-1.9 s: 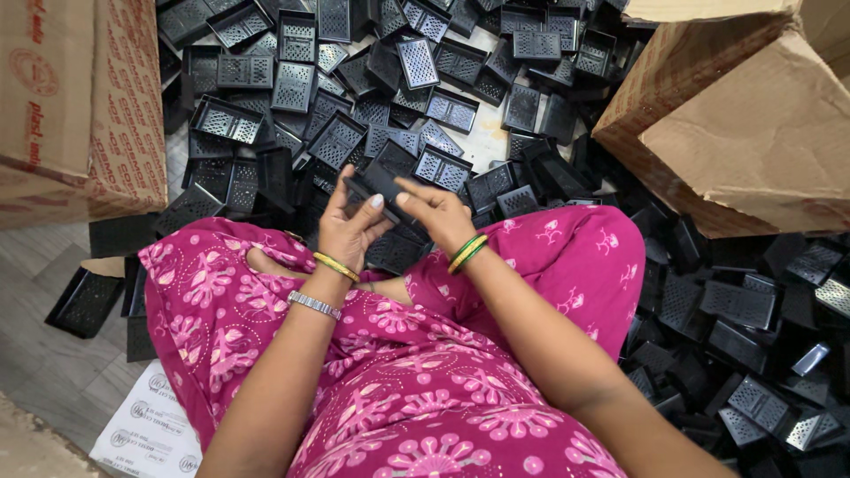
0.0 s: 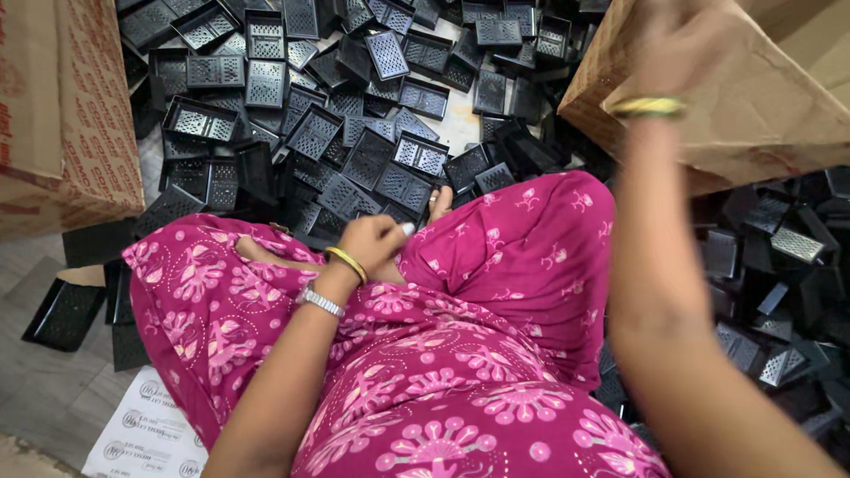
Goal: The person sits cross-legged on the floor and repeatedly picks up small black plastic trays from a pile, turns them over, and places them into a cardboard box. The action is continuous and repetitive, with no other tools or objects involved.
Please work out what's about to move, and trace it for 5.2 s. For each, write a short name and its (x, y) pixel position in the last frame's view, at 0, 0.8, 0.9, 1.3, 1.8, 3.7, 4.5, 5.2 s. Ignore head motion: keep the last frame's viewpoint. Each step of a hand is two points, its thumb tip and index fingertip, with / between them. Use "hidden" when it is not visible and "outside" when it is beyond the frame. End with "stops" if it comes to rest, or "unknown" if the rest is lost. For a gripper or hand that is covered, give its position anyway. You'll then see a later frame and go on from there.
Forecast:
black plastic tray: hidden hidden hidden hidden (512, 124) (419, 160) (429, 164) (427, 156)
left hand: (412, 229)/(399, 237) (414, 255)/(396, 242) (417, 256)/(399, 249) (437, 285)/(415, 272) (411, 270)/(404, 265) (226, 156)/(204, 129) (375, 235)/(366, 218) (348, 217)/(338, 198)
right hand: outside (397, 224)/(419, 217) (400, 225)/(421, 213) (429, 263)/(454, 253) (510, 222)/(540, 152) (464, 158)/(471, 153) (413, 172)/(424, 166) (430, 180)/(447, 141)

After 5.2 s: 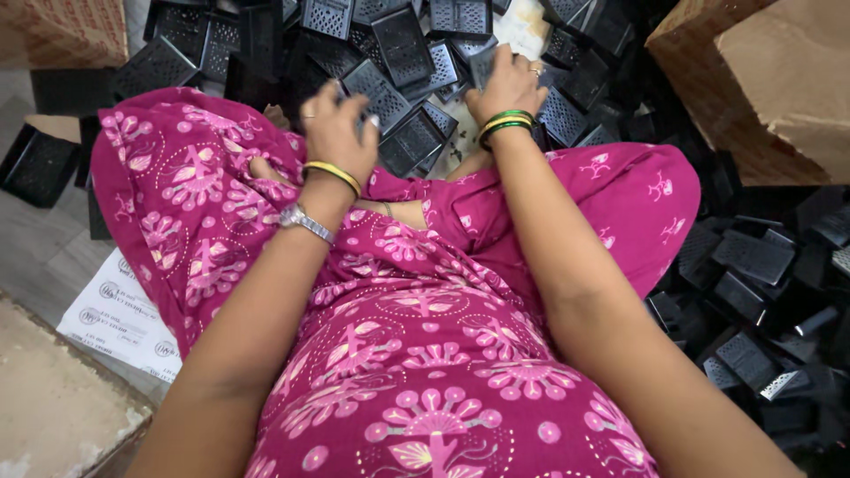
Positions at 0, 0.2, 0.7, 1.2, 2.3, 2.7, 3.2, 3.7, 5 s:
black plastic tray: (474, 67) (474, 64) (453, 64) (398, 94) (388, 110) (388, 112) (388, 112) (389, 108) (400, 125)
left hand: (369, 123)/(361, 98) (386, 134)/(385, 119) (386, 150)/(375, 130) (406, 121)/(372, 62) (379, 110)/(373, 76) (375, 109)/(363, 73) (377, 113)/(369, 76) (374, 112)/(381, 94) (393, 122)/(394, 98)
right hand: (470, 99)/(501, 53) (476, 79)/(495, 23) (448, 112)/(444, 103) (406, 133)/(409, 120) (414, 125)/(402, 104) (413, 128)/(401, 104) (406, 133)/(396, 102) (396, 126)/(400, 90) (412, 142)/(410, 103)

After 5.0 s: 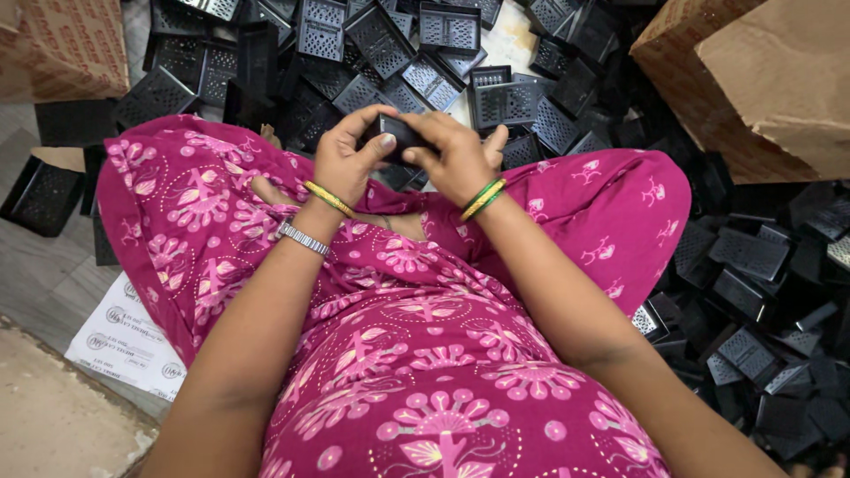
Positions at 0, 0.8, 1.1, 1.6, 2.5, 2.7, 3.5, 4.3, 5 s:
black plastic tray: (396, 138) (390, 145) (412, 138) (394, 122) (401, 130) (397, 142) (402, 112) (394, 131) (392, 129)
left hand: (389, 136)/(389, 113) (386, 133)/(390, 116) (386, 135)/(391, 96) (381, 131)/(375, 97) (374, 128)/(367, 103) (381, 137)/(377, 106) (370, 123)/(365, 90) (364, 118)/(362, 88) (367, 124)/(361, 97)
right hand: (408, 155)/(404, 117) (400, 152)/(401, 124) (421, 123)/(420, 101) (402, 146)/(410, 103) (416, 126)/(404, 110) (409, 136)/(396, 121) (428, 105)/(407, 109) (413, 130)/(401, 111) (407, 135)/(398, 110)

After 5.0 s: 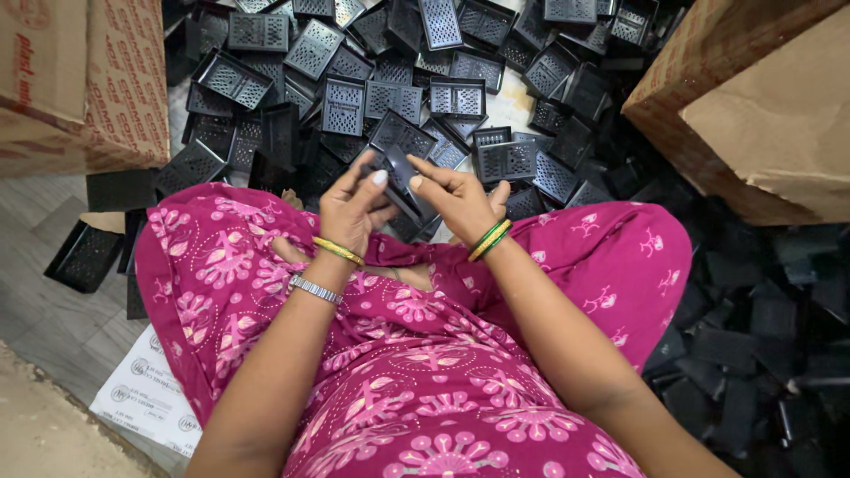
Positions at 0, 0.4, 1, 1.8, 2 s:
black plastic tray: (402, 185) (399, 190) (397, 185) (793, 5) hidden
left hand: (378, 181)/(374, 156) (388, 186)/(383, 163) (384, 174)/(391, 157) (406, 186)/(410, 173) (414, 189)/(415, 182)
right hand: (415, 190)/(407, 167) (410, 198)/(402, 176) (394, 214)/(398, 169) (751, 7)/outside outside

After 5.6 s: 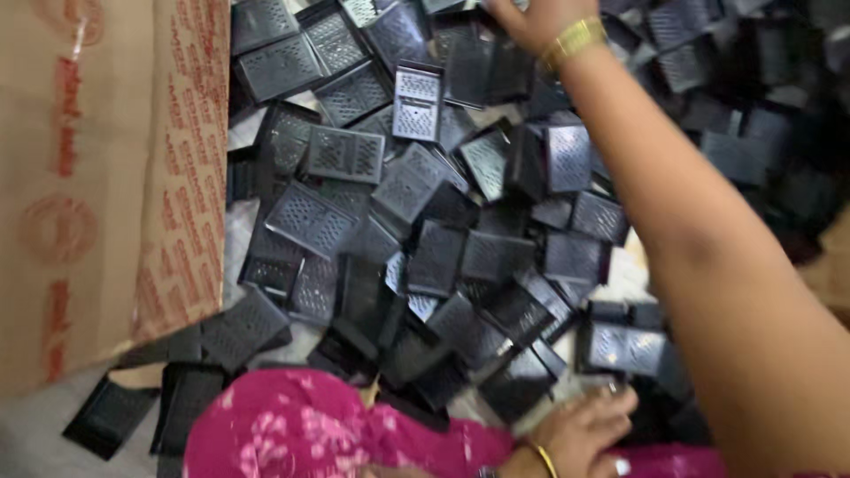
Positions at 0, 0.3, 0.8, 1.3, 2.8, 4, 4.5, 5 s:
black plastic tray: hidden hidden hidden (574, 228) (491, 289) (489, 293) (661, 295) hidden
left hand: (611, 454)/(622, 422) (607, 455)/(618, 423) (603, 431)/(620, 375) (528, 334)/(526, 314) (477, 307)/(477, 260) (460, 281)/(471, 261) (475, 297)/(481, 275) (460, 281)/(470, 272)

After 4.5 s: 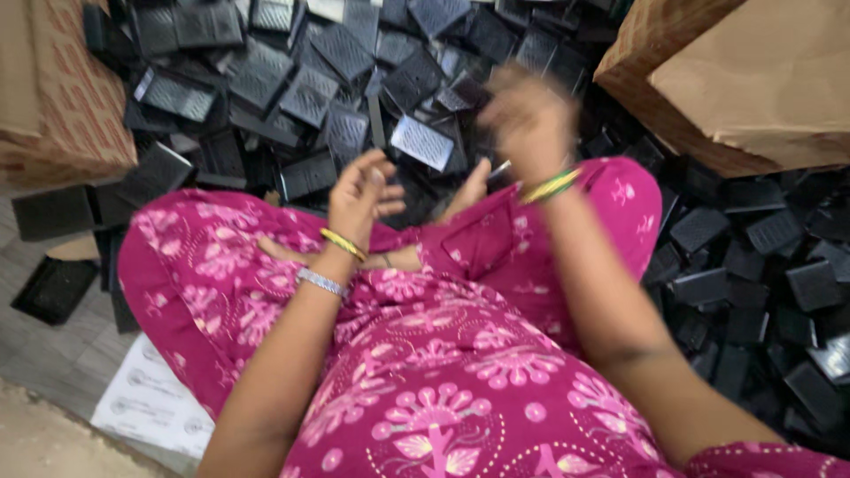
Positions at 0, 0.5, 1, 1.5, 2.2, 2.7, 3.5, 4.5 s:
black plastic tray: hidden hidden (391, 158) (362, 179) (365, 166) (357, 166) (382, 185) hidden
black perforated plastic tray: (421, 141) (421, 141) (421, 141) (420, 130) (410, 162) (386, 165) (389, 175) hidden
left hand: (376, 173)/(381, 159) (364, 167)/(376, 164) (385, 182)/(379, 161) (346, 166)/(335, 137) (360, 164)/(346, 137) (360, 167)/(343, 140) (384, 180)/(375, 150) (355, 154)/(370, 160)

